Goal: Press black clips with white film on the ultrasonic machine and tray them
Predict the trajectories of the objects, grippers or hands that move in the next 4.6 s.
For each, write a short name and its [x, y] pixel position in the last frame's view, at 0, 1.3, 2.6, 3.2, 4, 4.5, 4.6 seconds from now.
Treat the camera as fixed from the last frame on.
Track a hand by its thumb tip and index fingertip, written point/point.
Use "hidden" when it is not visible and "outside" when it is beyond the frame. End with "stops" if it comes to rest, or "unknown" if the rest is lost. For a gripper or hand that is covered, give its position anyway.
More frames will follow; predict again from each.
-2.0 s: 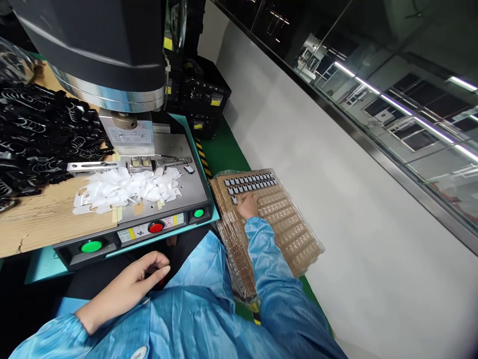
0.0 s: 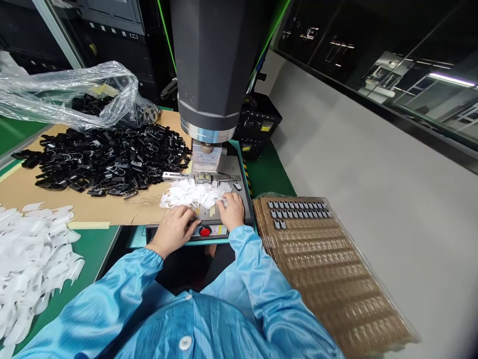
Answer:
black plastic clip: hidden hidden hidden [131, 190] [141, 199] [140, 205] [139, 210]
black plastic clip: hidden hidden hidden hidden [162, 180] [242, 206] [242, 206]
white film piece: hidden [217, 191] [201, 175] hidden hidden hidden hidden
white film piece: hidden [225, 189] [208, 176] hidden hidden hidden hidden
left hand: [197, 220]/[193, 218] [223, 192]/[223, 188] [207, 184]/[205, 177] [138, 192]/[134, 186] [149, 200]/[146, 198] [148, 206]/[145, 200] [148, 207]/[144, 202]
right hand: [220, 201]/[221, 199] [225, 188]/[226, 191] [209, 186]/[204, 176] [172, 188]/[166, 179] [168, 181]/[163, 179] [243, 205]/[242, 207] [242, 206]/[242, 205]

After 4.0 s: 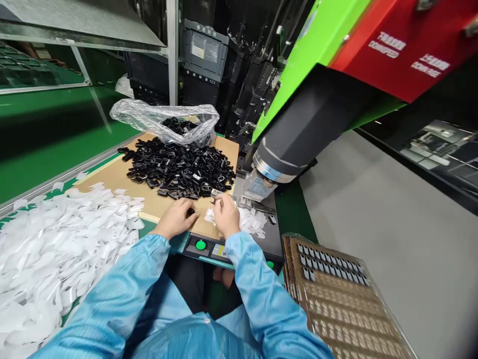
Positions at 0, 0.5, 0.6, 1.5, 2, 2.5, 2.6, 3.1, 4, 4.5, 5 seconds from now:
black plastic clip: [191, 210] [188, 215] [187, 219] [243, 203] stops
black plastic clip: [214, 199] [274, 243] [275, 243] [249, 204] stops
left hand: [197, 212]/[193, 210] [194, 218]/[191, 211] [194, 219]/[190, 212] [243, 206]/[240, 203] [239, 208]/[237, 197] [198, 241]/[199, 213] [198, 241]/[199, 213] [198, 242]/[199, 214] [208, 224]/[204, 221] [206, 216]/[201, 217] [230, 211]/[228, 207]
right hand: [219, 202]/[215, 198] [275, 243]/[273, 244] [275, 244]/[274, 242] [249, 208]/[249, 204] [254, 215]/[256, 204] [274, 265]/[275, 247] [274, 264]/[275, 246] [271, 263]/[274, 246] [221, 229]/[222, 229] [250, 220]/[248, 220] [256, 220]/[255, 221]

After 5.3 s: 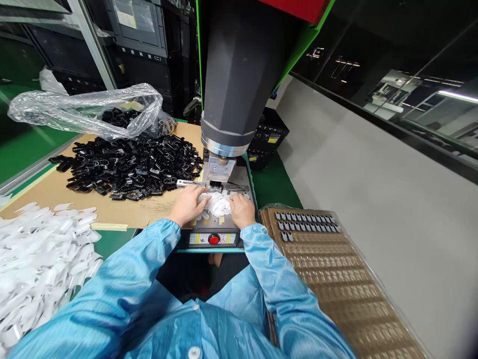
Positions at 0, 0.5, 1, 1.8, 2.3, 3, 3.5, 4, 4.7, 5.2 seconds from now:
black plastic clip: [213, 183] [213, 183] [213, 183] [213, 183] [212, 184] [201, 184] [213, 226] [210, 226] [210, 230] [232, 242]
black plastic clip: [218, 184] [218, 184] [218, 184] [218, 184] [220, 185] [230, 187] [220, 226] [221, 226] [225, 231] [237, 246]
left hand: [210, 197]/[208, 193] [208, 189]/[205, 186] [210, 187]/[207, 182] [212, 189]/[209, 184] [213, 188]/[212, 183] [206, 189]/[202, 183] [217, 233]/[213, 221] [210, 229]/[208, 223] [205, 229]/[210, 218] [219, 254]/[218, 247]
right hand: [231, 200]/[230, 202] [228, 204]/[224, 206] [236, 197]/[232, 192] [226, 200]/[226, 194] [223, 190]/[226, 182] [228, 193]/[228, 186] [218, 232]/[220, 219] [221, 228]/[223, 218] [223, 231]/[220, 220] [232, 250]/[231, 241]

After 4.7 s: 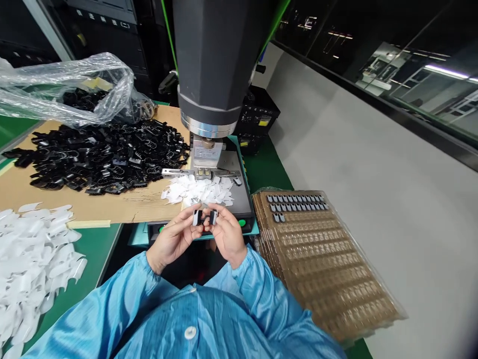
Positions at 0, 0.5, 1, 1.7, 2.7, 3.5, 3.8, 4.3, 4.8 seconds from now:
black plastic clip: [197, 217] [220, 228] [295, 219] [288, 219] stops
black plastic clip: [213, 217] [226, 231] [299, 220] [294, 217] stops
white film piece: hidden hidden hidden hidden hidden hidden hidden [219, 193] [195, 176]
white film piece: hidden hidden hidden hidden hidden hidden hidden [227, 198] [217, 178]
left hand: [193, 217]/[198, 206] [211, 240]/[209, 233] [204, 251]/[203, 247] [204, 256]/[205, 252] [204, 255]/[204, 253] [179, 213]/[176, 210] [188, 211]/[186, 209] [222, 197]/[224, 188] [196, 175]/[199, 175]
right hand: [213, 217]/[209, 206] [224, 235]/[222, 226] [294, 222]/[296, 218] [288, 219]/[293, 215] [290, 219]/[292, 215] [231, 206]/[226, 202] [233, 201]/[230, 201] [226, 197]/[227, 199] [222, 178]/[218, 178]

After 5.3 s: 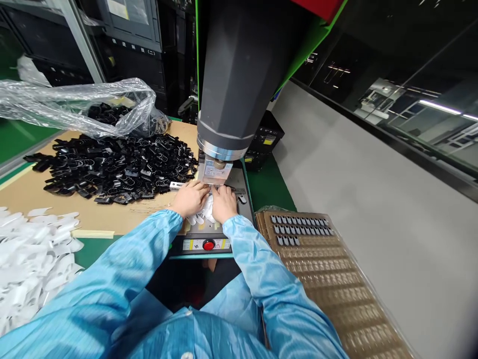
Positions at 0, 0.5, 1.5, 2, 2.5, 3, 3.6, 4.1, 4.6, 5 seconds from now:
black plastic clip: hidden hidden [108, 196] [125, 201] [191, 188] [208, 186] [208, 191] stops
black plastic clip: hidden hidden [140, 194] [152, 193] [215, 191] [216, 187] [214, 191] stops
left hand: [207, 195]/[211, 191] [143, 198]/[138, 188] [135, 204]/[139, 197] [139, 206]/[140, 202] [193, 190]/[194, 186] [206, 193]/[208, 189] [174, 219]/[168, 201] [166, 239]/[160, 212] [204, 221]/[189, 192] [207, 219]/[193, 191]
right hand: [215, 199]/[211, 186] [190, 203]/[184, 195] [153, 202]/[149, 205] [159, 204]/[157, 200] [218, 194]/[215, 188] [216, 194]/[215, 186] [241, 223]/[240, 208] [244, 242]/[243, 224] [213, 216]/[222, 195] [217, 210]/[224, 190]

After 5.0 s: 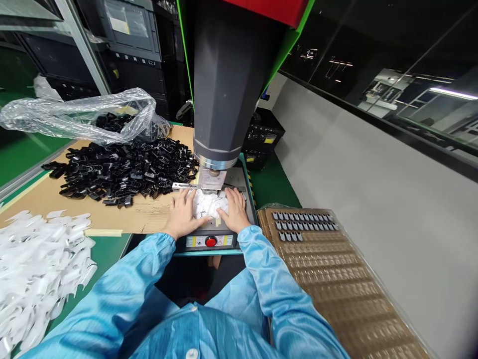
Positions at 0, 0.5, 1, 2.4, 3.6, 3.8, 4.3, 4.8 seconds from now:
black plastic clip: [207, 191] [207, 186] [205, 184] [203, 229] [278, 230] [310, 238] [304, 240] [303, 240]
black plastic clip: [214, 191] [218, 187] [219, 185] [216, 230] [287, 234] [318, 238] [314, 240] [313, 239]
left hand: [209, 216]/[194, 190] [207, 191]/[204, 175] [212, 187]/[208, 180] [200, 228]/[206, 219] outside outside outside [239, 312]/[231, 342]
right hand: [219, 208]/[225, 188] [216, 190]/[221, 177] [218, 188]/[220, 179] [219, 228]/[218, 218] [277, 233]/[277, 228] [308, 239]/[310, 235] [304, 241]/[308, 239] [311, 240]/[312, 235]

